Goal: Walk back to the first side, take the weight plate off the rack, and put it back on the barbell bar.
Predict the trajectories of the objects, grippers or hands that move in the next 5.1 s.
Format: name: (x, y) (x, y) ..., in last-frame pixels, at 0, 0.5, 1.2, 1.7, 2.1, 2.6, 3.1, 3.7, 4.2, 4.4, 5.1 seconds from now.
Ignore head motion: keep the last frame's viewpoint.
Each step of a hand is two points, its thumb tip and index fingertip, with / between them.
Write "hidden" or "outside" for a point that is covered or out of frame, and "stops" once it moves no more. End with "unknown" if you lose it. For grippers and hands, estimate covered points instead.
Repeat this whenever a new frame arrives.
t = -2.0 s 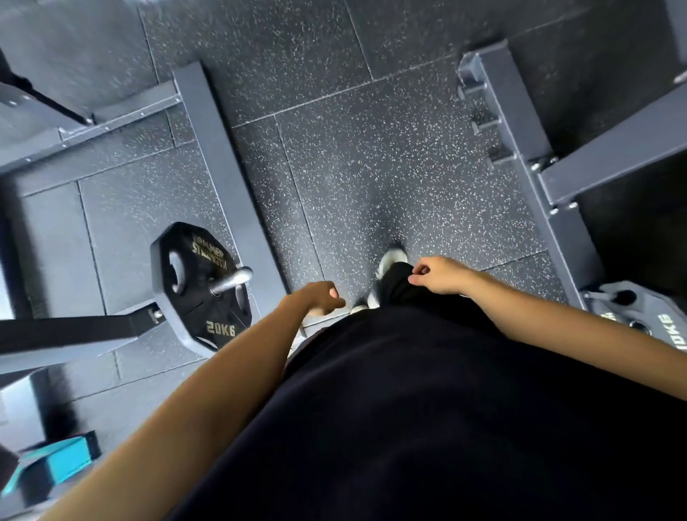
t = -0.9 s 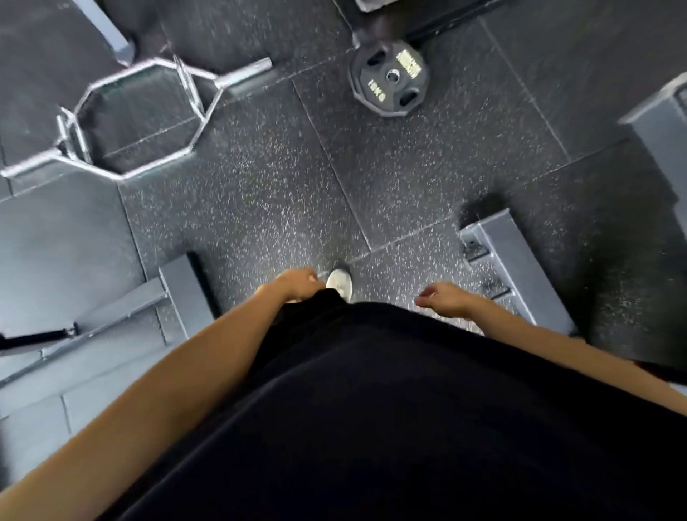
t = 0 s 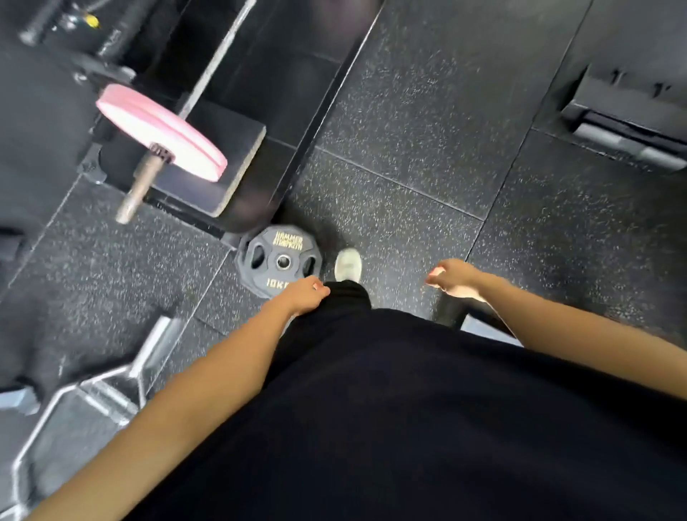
left hand: (327, 289)/(320, 296) (366, 80)/(357, 85) outside outside outside outside outside outside outside outside outside
right hand: (424, 277)/(428, 277) (461, 103)/(465, 113) outside outside outside outside outside outside outside outside outside

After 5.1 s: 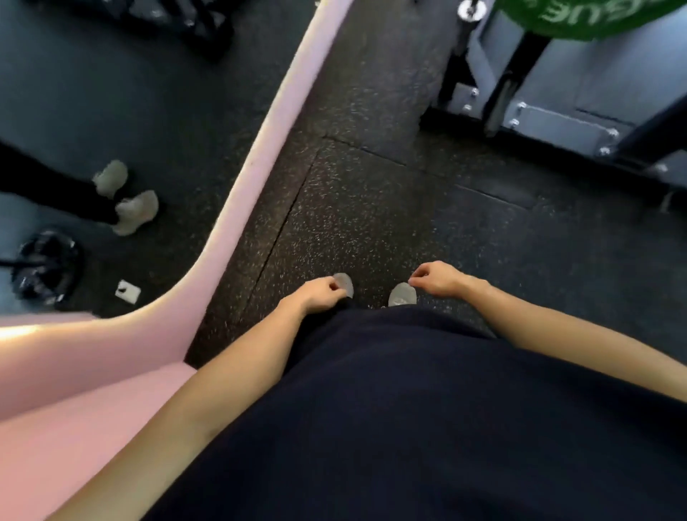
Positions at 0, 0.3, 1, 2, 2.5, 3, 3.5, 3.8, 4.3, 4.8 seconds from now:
left hand: (345, 291)/(338, 290) (344, 268)/(338, 266) outside unknown
right hand: (409, 282)/(412, 282) (420, 294)/(425, 295) (608, 7)/outside unknown

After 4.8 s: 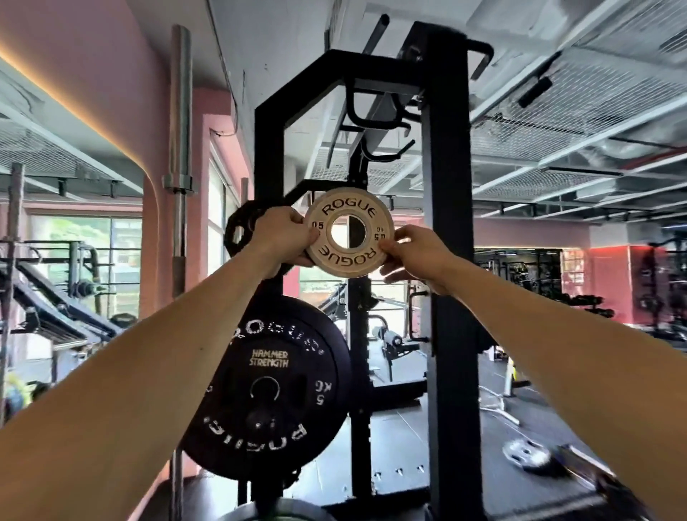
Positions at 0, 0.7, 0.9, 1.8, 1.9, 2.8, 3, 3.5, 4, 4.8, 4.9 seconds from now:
small white Rogue 0.5 kg weight plate: (348, 232) (484, 231) (525, 232) outside outside outside outside outside (648, 357) (536, 333) (527, 331)
left hand: (318, 237)/(314, 230) (430, 231)/(423, 224) (463, 230)/(459, 222) (667, 255)/(646, 250) outside/(667, 264) outside outside (657, 376)/(665, 370) (600, 358)/(601, 349) (508, 337)/(508, 334) (500, 335)/(501, 332)
right hand: (385, 243)/(390, 245) (490, 229)/(485, 238) (519, 229)/(511, 241) outside outside outside outside outside (638, 358)/(635, 364) (543, 333)/(545, 339) (535, 332)/(539, 337)

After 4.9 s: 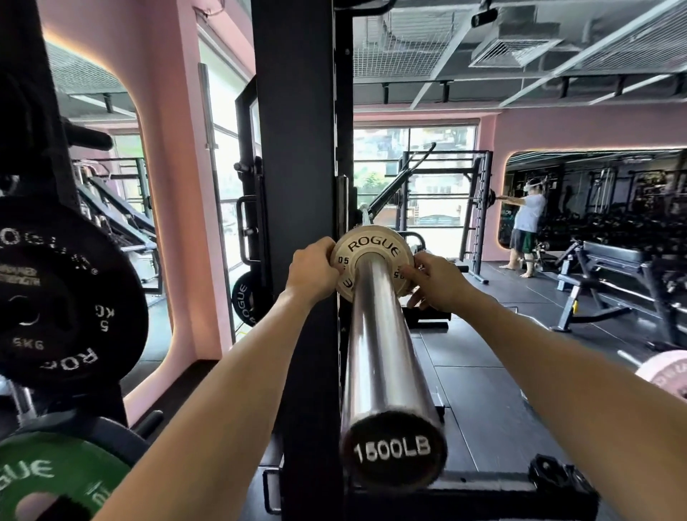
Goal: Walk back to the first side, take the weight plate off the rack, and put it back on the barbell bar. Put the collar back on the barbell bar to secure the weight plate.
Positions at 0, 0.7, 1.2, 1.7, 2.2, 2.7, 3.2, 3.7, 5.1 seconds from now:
black barbell collar: (557, 476) (557, 476) (557, 476) (557, 476) (557, 476) (557, 476) (557, 476) (557, 476) (676, 437)
left hand: (334, 268)/(338, 263) (339, 257)/(341, 252) (338, 287)/(323, 268) (335, 384)/(307, 339) outside/(516, 485) outside (664, 423)/(620, 391) (561, 439)/(542, 424) (665, 451)/(684, 453)
right hand: (402, 266)/(408, 276) (395, 256)/(400, 265) (406, 302)/(414, 276) (461, 397)/(471, 333) outside outside outside (602, 453)/(600, 431) outside

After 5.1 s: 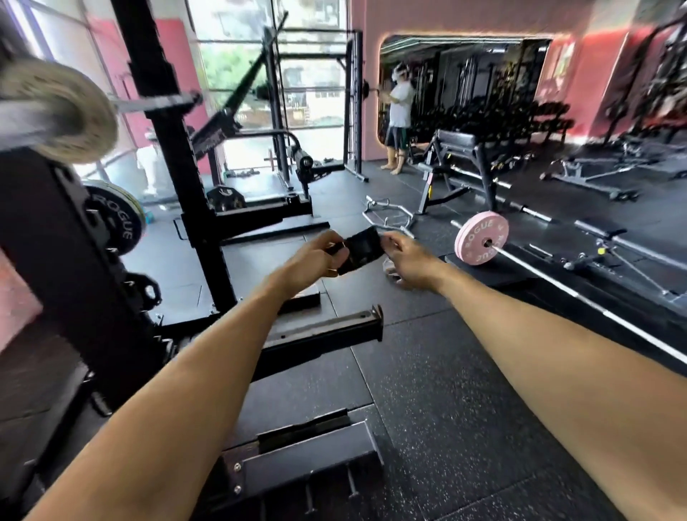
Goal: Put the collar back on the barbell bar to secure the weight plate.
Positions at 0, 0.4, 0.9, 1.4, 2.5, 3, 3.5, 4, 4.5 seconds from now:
black barbell collar: (361, 249) (292, 188) outside hidden outside outside outside outside outside
left hand: (339, 258)/(342, 254) (238, 168)/(265, 188) unknown
right hand: (378, 235)/(373, 237) (327, 149)/(321, 159) unknown

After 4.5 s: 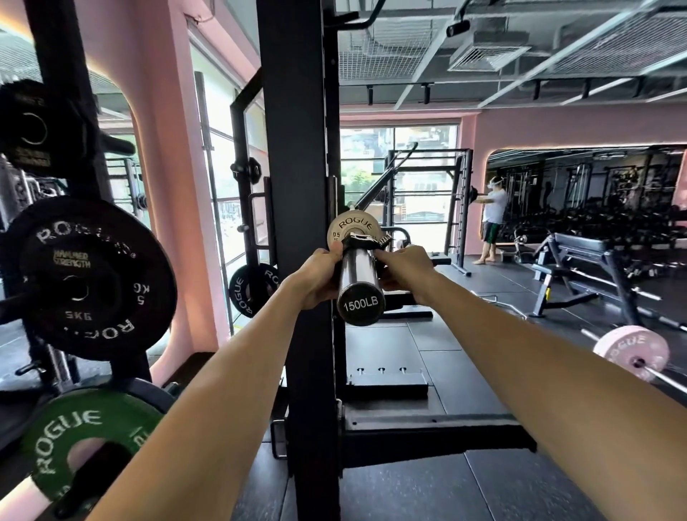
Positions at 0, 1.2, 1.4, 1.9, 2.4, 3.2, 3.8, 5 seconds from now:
black barbell collar: (361, 256) (359, 244) (359, 244) (357, 243) (353, 241) (353, 244) (355, 236) (354, 237)
left hand: (340, 242)/(349, 260) (340, 230)/(350, 245) (340, 230)/(349, 243) (341, 231)/(346, 242) (342, 231)/(349, 244) (343, 233)/(354, 247) (340, 225)/(349, 250) (344, 225)/(346, 247)
right hand: (373, 254)/(379, 266) (366, 224)/(376, 247) (366, 224)/(379, 249) (381, 246)/(382, 253) (349, 217)/(369, 243) (338, 223)/(359, 247) (359, 215)/(366, 225) (359, 214)/(371, 234)

